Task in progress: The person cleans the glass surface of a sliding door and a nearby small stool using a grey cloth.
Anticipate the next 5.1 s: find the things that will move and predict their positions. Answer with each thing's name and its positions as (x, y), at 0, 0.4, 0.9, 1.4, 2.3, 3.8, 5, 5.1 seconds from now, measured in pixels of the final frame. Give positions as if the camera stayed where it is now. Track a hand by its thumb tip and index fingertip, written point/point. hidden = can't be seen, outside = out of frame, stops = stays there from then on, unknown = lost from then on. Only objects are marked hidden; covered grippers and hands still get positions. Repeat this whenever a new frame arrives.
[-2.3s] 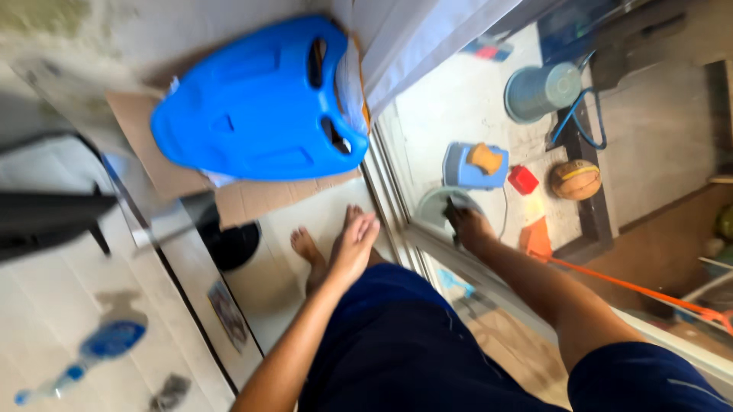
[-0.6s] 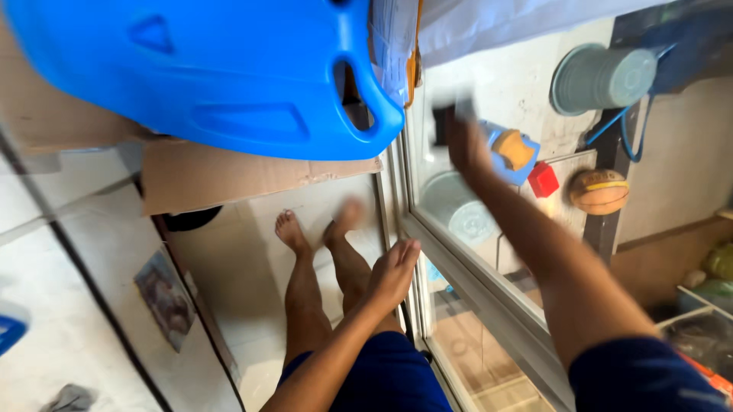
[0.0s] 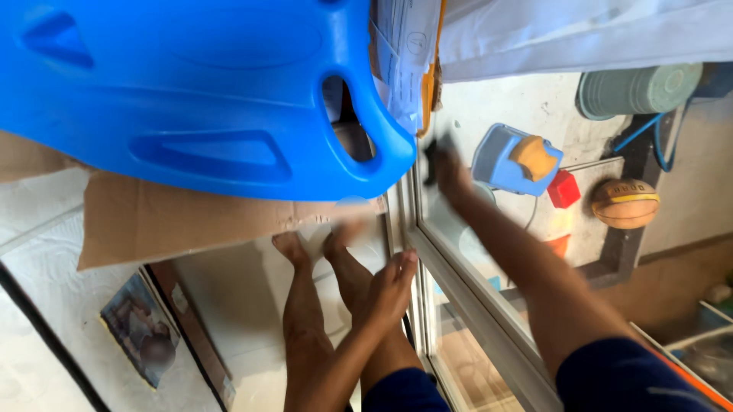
grey cloth: (436, 158) (439, 196) (463, 71) (593, 97) hidden hidden outside outside
left hand: (411, 254)/(411, 250) (400, 265)/(401, 260) (388, 317)/(387, 308) (352, 372)/(354, 349) outside/(456, 370) outside outside/(617, 371) (684, 410)/(588, 368)
right hand: (437, 155)/(438, 151) (437, 191)/(434, 177) (478, 104)/(480, 70) (586, 155)/(598, 103) unknown

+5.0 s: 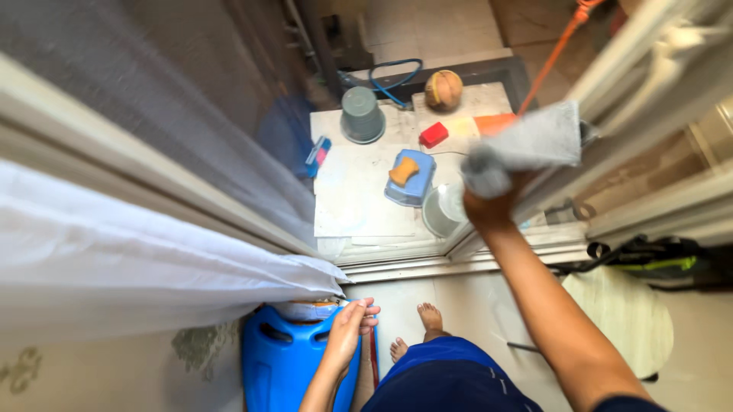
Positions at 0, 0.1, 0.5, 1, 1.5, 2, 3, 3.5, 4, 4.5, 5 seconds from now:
grey cloth: (527, 147) (491, 179) (499, 48) (475, 193) (292, 115) (360, 137) (505, 185) (499, 308) (642, 323) (716, 309) outside
black chair with round wooden seat: (619, 320) (619, 320) (619, 320) (619, 320) (619, 320) (619, 320) (619, 320) (619, 320) (619, 320) (619, 320) outside
left hand: (362, 302)/(375, 300) (366, 305)/(378, 303) (367, 297)/(380, 295) (365, 308)/(376, 307) (271, 259)/(267, 246) (229, 260)/(207, 258) (366, 290)/(350, 272) (491, 320)/(485, 312) (640, 324)/(631, 319) (713, 307)/(703, 305) outside
right hand: (463, 162)/(469, 148) (459, 187)/(475, 166) (474, 96)/(555, 55) (426, 218)/(441, 196) (337, 183)/(318, 165) (278, 105)/(268, 96) (490, 196)/(491, 179) (528, 311)/(511, 297) (685, 353)/(658, 339) outside outside

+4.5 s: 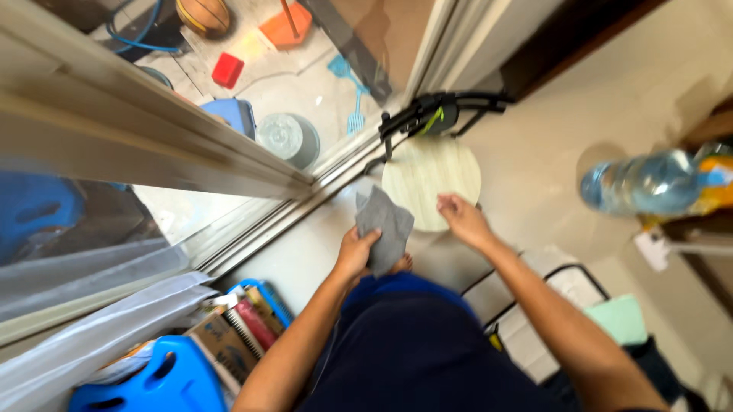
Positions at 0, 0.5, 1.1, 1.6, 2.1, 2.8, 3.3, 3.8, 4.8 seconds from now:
grey cloth: (385, 227) (410, 155) (451, 117) (454, 122) (417, 93) outside outside outside outside
black chair with round wooden seat: (432, 181) (438, 166) (460, 158) (502, 155) (489, 159) stops
left hand: (377, 230)/(380, 225) (409, 155)/(411, 152) (452, 118)/(450, 119) (456, 123)/(453, 122) (408, 128)/(407, 101) (216, 194)/(205, 174) (237, 169)/(231, 153) (253, 141)/(250, 129) (308, 134)/(307, 137)
right hand: (441, 205)/(439, 196) (480, 98)/(489, 63) (529, 87)/(535, 83) (616, 101)/(630, 100) (445, 107)/(415, 116) outside outside outside (249, 29)/outside

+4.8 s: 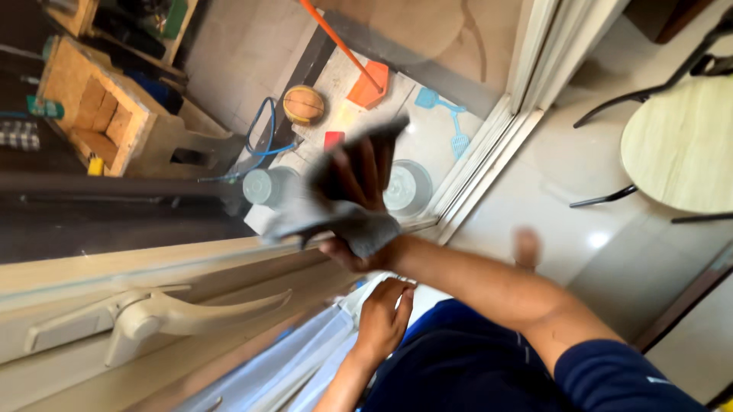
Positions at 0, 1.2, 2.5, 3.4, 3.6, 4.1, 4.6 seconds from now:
grey cloth: (338, 195) (485, 82) (483, 74) (437, 155) (406, 91) (459, 109) (451, 143)
left hand: (409, 293)/(409, 290) (425, 267)/(426, 257) (473, 287)/(469, 276) (487, 243)/(483, 236) (480, 239)/(476, 232) (484, 248)/(482, 239) (496, 219)/(490, 213)
right hand: (342, 233)/(335, 191) (438, 111)/(438, 97) (452, 93)/(452, 83) (428, 149)/(412, 162) (405, 134)/(390, 144) (446, 116)/(433, 114) (440, 140)/(435, 142)

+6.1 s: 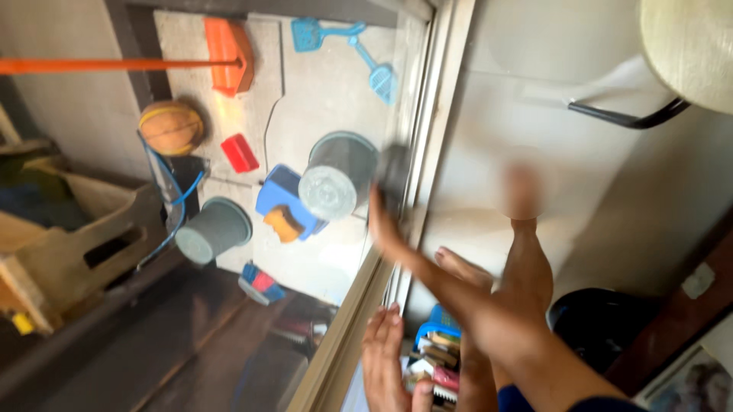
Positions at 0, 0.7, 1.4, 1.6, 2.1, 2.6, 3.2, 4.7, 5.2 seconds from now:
grey cloth: (393, 177) (407, 184) (389, 125) (398, 93) (383, 169) (289, 365) outside outside outside
black chair with round wooden seat: (692, 51) (692, 51) (692, 51) (692, 51) (692, 51) (692, 51) (692, 51) (692, 51) (686, 6)
left hand: (422, 380)/(392, 318) (430, 375)/(398, 313) (445, 359)/(407, 301) (436, 368)/(399, 312) outside outside outside (643, 214)/(610, 193) (568, 110)/(528, 113)
right hand: (375, 165)/(376, 154) (391, 175)/(401, 165) (372, 144)/(374, 134) (381, 107)/(381, 102) (348, 221)/(356, 191) (278, 320)/(277, 271) outside outside outside

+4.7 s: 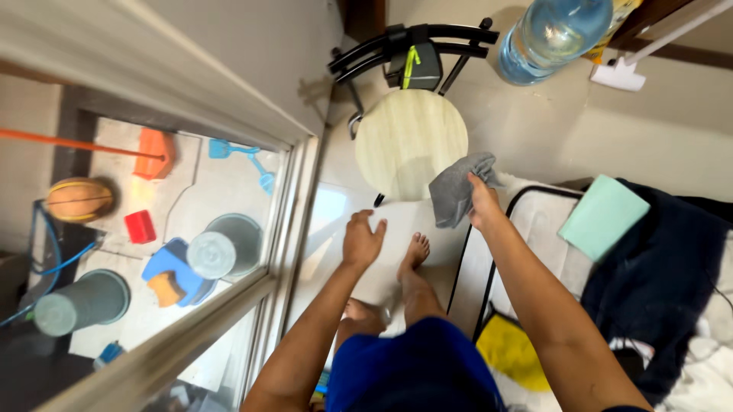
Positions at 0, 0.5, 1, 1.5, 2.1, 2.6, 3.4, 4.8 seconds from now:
grey cloth: (460, 189) (463, 149) (458, 177) (410, 267) (404, 308) (393, 317) (289, 356) (401, 204)
black chair with round wooden seat: (411, 143) (413, 121) (415, 136) (373, 222) (372, 263) (352, 271) (371, 255) (371, 255)
left hand: (384, 222)/(372, 212) (369, 170)/(352, 171) (360, 163)/(360, 172) (322, 234)/(319, 242) (326, 277)/(315, 277) (320, 314)/(300, 300) outside/(245, 411) (313, 199)/(291, 160)
right hand: (469, 173)/(462, 173) (467, 140)/(471, 143) (459, 168)/(461, 167) (412, 260)/(413, 262) (405, 297)/(412, 295) (387, 314)/(392, 317) (297, 342)/(289, 334) (408, 212)/(419, 196)

